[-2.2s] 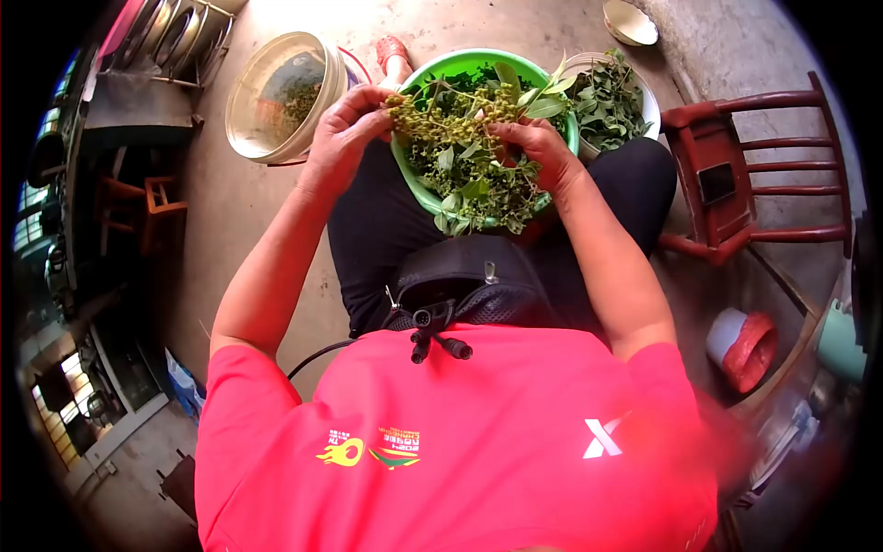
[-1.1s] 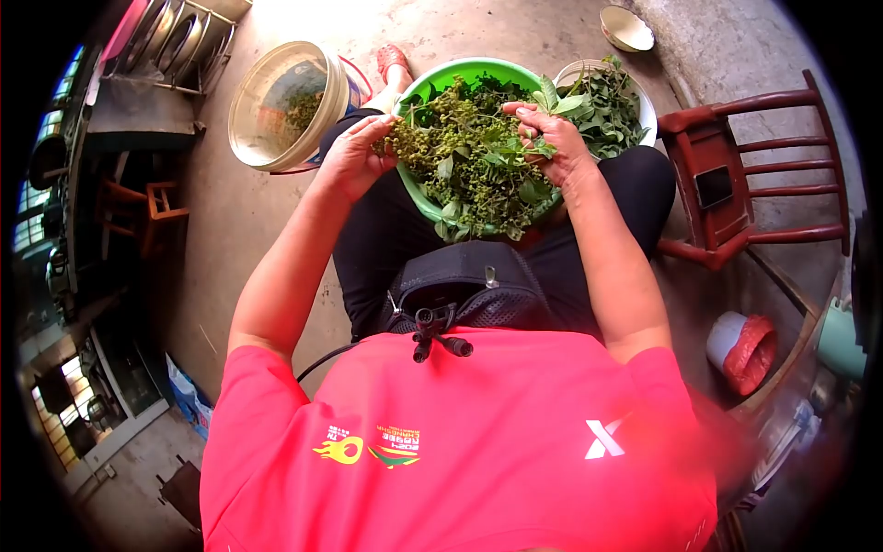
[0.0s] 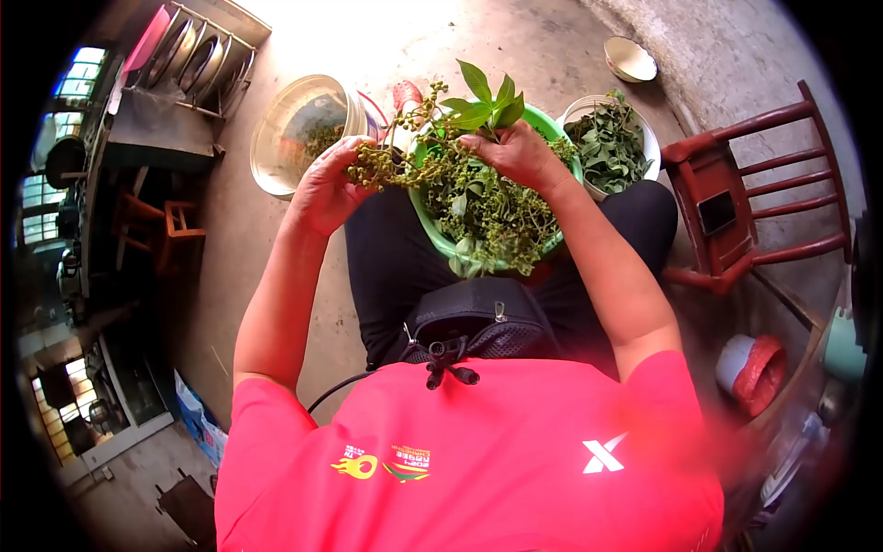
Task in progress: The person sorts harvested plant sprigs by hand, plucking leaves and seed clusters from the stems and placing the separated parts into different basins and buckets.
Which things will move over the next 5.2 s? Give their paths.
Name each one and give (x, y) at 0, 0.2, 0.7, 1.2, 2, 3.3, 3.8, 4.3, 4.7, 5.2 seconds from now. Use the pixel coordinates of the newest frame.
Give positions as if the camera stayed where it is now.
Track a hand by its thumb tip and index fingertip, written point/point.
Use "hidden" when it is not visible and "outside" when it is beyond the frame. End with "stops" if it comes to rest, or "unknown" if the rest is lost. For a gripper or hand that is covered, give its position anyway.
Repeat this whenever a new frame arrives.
green seed cluster sprig: (403, 160) (416, 170) (426, 182) (431, 189) (454, 197) hidden hidden hidden hidden hidden
bunch of green leaves: (488, 105) (497, 139) (527, 142) (528, 133) (467, 184) (601, 154) hidden hidden hidden hidden
green seed cluster sprig: hidden hidden hidden hidden hidden hidden (486, 174) (466, 166) (468, 172) (346, 130)
left hand: (351, 148)/(367, 142) (367, 153)/(383, 148) (382, 168)/(396, 166) (392, 174)/(401, 176) (445, 177)/(447, 179) (521, 256)/(553, 222) (466, 179)/(464, 162) (460, 171)/(463, 153) (464, 187)/(466, 169) (338, 133)/(338, 123)
right hand: (466, 145)/(462, 137) (464, 168)/(458, 157) (479, 174)/(464, 172) (486, 169)/(471, 165) (462, 205)/(460, 187) (586, 145)/(583, 136) (589, 147)/(586, 141) (589, 144)/(586, 138) (593, 145)/(589, 140) (593, 151)/(590, 147)

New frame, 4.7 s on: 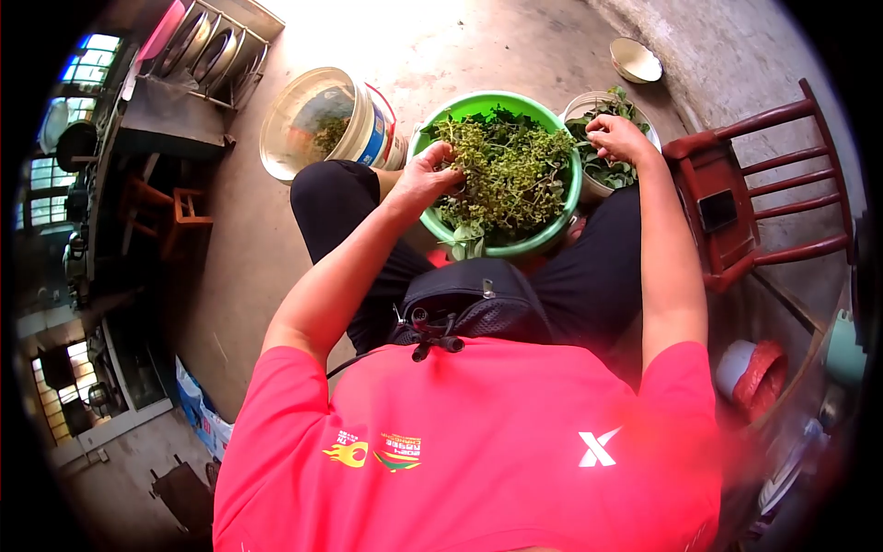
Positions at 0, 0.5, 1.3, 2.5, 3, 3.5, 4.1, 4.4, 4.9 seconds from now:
translucent plastic bucket: (323, 127) (323, 127) (314, 125) (350, 123) stops
green seed cluster sprig: (466, 159) (352, 118) (374, 123) (437, 139) (464, 149) (464, 159) stops
left hand: (462, 173)/(465, 156) (344, 121)/(344, 111) (370, 130)/(369, 120) (439, 162)/(433, 148) (469, 173)/(460, 159) (458, 175)/(459, 166) (471, 183)/(464, 171) (466, 181)/(459, 173) (473, 186)/(464, 177)
right hand: (591, 137)/(588, 133) (592, 143)/(589, 140) (581, 158)/(580, 154) (532, 148)/(526, 139) (481, 168)/(502, 150) (502, 160)/(506, 140) (472, 177)/(476, 172) stops

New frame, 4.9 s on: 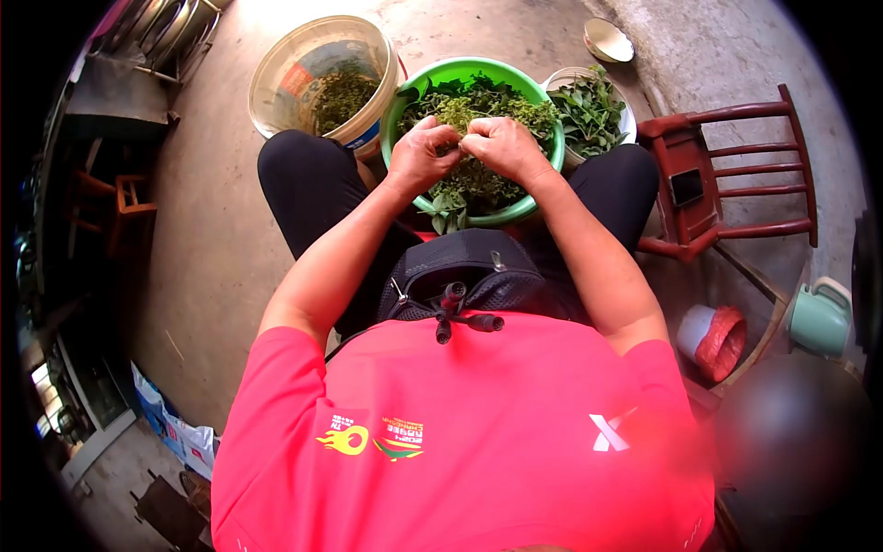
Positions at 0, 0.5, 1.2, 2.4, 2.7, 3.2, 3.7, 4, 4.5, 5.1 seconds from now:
green seed cluster sprig: (453, 121) (447, 125) (452, 127) (332, 69) (376, 65) (336, 52) hidden hidden hidden hidden
left hand: (463, 152)/(453, 143) (443, 128)/(439, 130) (434, 121)/(430, 126) (314, 71)/(320, 75) (363, 70)/(363, 73) (329, 53)/(329, 56) (453, 168)/(428, 166) (446, 165)/(437, 169) (431, 129)/(429, 135) (448, 147)/(445, 152)
right hand: (469, 141)/(473, 144) (522, 113)/(523, 117) (494, 132)/(500, 122) (504, 139)/(503, 139) (454, 111)/(457, 102) (476, 104)/(481, 113) (500, 141)/(490, 139) (465, 165)/(473, 159) (518, 125)/(516, 128) (505, 123)/(505, 132)

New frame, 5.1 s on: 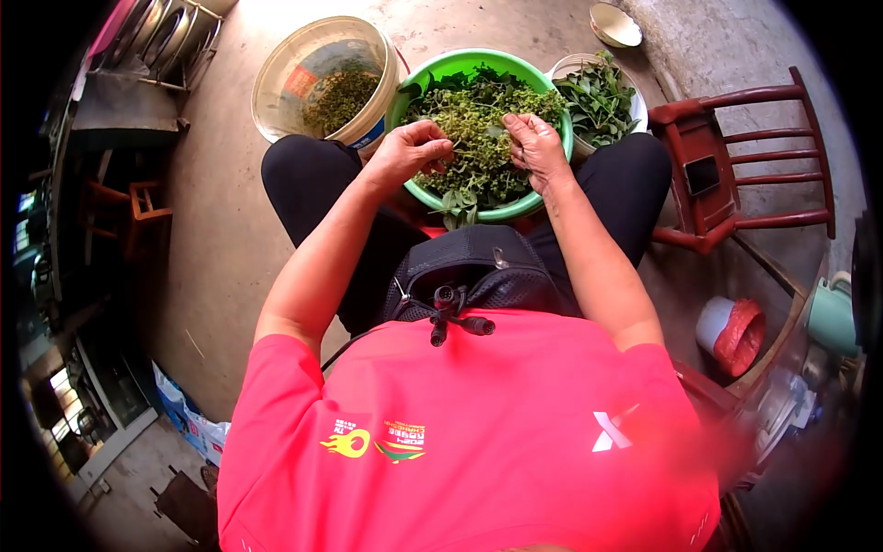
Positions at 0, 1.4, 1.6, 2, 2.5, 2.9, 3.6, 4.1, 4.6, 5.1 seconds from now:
green seed cluster sprig: hidden (442, 142) (448, 143) (460, 138) (450, 145) (375, 90) hidden hidden hidden hidden
green seed cluster sprig: hidden hidden hidden hidden hidden hidden (459, 131) (461, 134) (458, 139) (432, 126)
bunch of green leaves: (519, 149) (497, 171) (493, 175) (496, 178) hidden hidden (517, 166) (510, 161) (514, 161) (519, 161)
left hand: (450, 143)/(447, 148) (427, 122)/(422, 123) (435, 127)/(433, 125) (453, 141)/(448, 136) (463, 150)/(459, 149) (388, 86)/(383, 86) (452, 130)/(438, 124) (443, 132)/(445, 129) (446, 138)/(450, 137) (408, 116)/(419, 114)
right hand: (507, 115)/(508, 124) (480, 144)/(472, 151) (476, 144)/(466, 156) (473, 148)/(472, 148) (461, 165)/(463, 171) (475, 162)/(481, 170) (503, 135)/(506, 145) (502, 129)/(500, 132) (486, 139)/(486, 136) (509, 127)/(508, 132)

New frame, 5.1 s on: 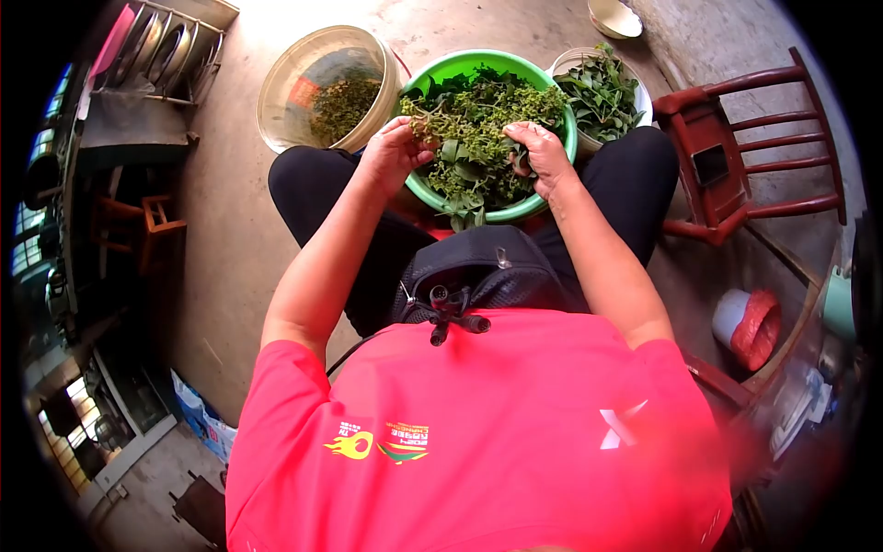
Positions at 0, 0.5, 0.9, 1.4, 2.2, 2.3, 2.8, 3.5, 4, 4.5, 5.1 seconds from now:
green seed cluster sprig: (433, 130) (337, 100) hidden hidden hidden hidden hidden hidden hidden hidden hidden
bunch of green leaves: (521, 160) (522, 154) (523, 155) (486, 147) (508, 146) (507, 146) (506, 145) (499, 149) (532, 134) (550, 126) (528, 137)
left hand: (409, 122)/(420, 119) (370, 87)/(378, 87) (456, 155)/(457, 144) (486, 164)/(480, 154) (433, 134)/(432, 125) (433, 126)/(431, 121) (454, 134)/(462, 126) (477, 149)/(481, 141) (414, 114)/(421, 111) (425, 113)/(429, 102) (437, 112)/(437, 110)
right hand: (510, 126)/(510, 132) (517, 124)/(515, 127) (517, 130)/(514, 131) (485, 139)/(483, 149) (507, 130)/(506, 139) (507, 130)/(505, 139) (499, 129)/(494, 134) (491, 140)/(484, 139) (537, 117)/(532, 116) (561, 110)/(549, 110) (539, 120)/(526, 118)

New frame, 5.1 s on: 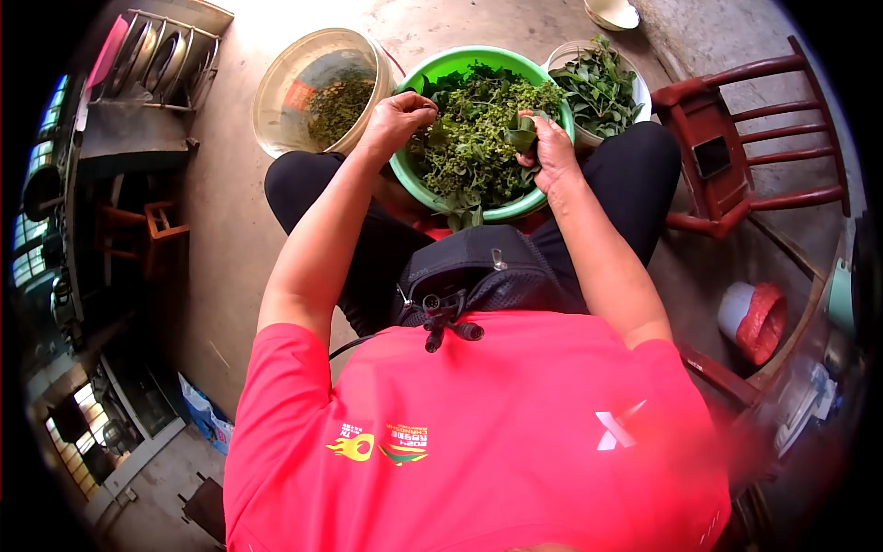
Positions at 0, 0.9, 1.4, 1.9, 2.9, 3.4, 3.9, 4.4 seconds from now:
bunch of green leaves: (523, 134) (501, 144) (594, 77) hidden hidden hidden hidden hidden
leafy sprig with seeds: hidden hidden hidden hidden (477, 131) (467, 154) stops
left hand: (430, 111)/(431, 109) (476, 132)/(487, 128) (394, 98)/(401, 86) (447, 142)/(449, 120) (451, 150)/(452, 142) (466, 143)/(465, 137) (457, 162)/(445, 152) (452, 166)/(449, 158)
right hand: (533, 116)/(520, 115) (479, 143)/(482, 141) (587, 64)/(596, 66) (587, 83)/(594, 75) (521, 107)/(522, 103) (479, 139)/(481, 139) (477, 140)/(478, 138) (486, 128)/(482, 123)

